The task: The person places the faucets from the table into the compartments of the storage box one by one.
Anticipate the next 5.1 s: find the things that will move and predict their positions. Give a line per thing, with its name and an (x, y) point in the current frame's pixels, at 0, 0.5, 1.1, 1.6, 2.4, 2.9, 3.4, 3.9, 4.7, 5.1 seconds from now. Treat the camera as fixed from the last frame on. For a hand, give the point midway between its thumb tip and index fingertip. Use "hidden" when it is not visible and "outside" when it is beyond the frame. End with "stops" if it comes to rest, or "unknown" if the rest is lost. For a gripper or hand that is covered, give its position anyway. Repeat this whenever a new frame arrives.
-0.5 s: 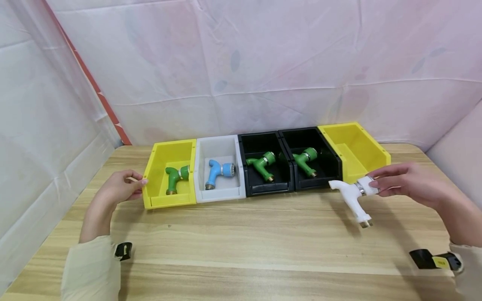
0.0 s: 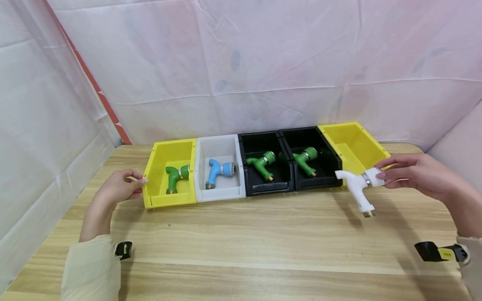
white plastic faucet: (357, 184) (363, 175) (371, 165) (369, 157) (363, 150) (357, 146) (352, 144) (347, 149) (346, 152) (344, 152)
right hand: (392, 174) (400, 165) (407, 154) (405, 147) (395, 138) (387, 134) (381, 134) (371, 139) (365, 143) (364, 143)

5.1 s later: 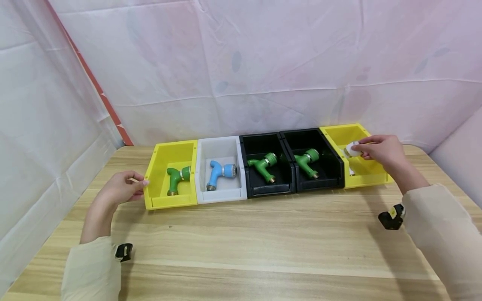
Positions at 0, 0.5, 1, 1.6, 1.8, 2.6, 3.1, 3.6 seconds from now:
right hand: (366, 144) (367, 145) (372, 145) (374, 148) (375, 149) (378, 153) (378, 157) unknown

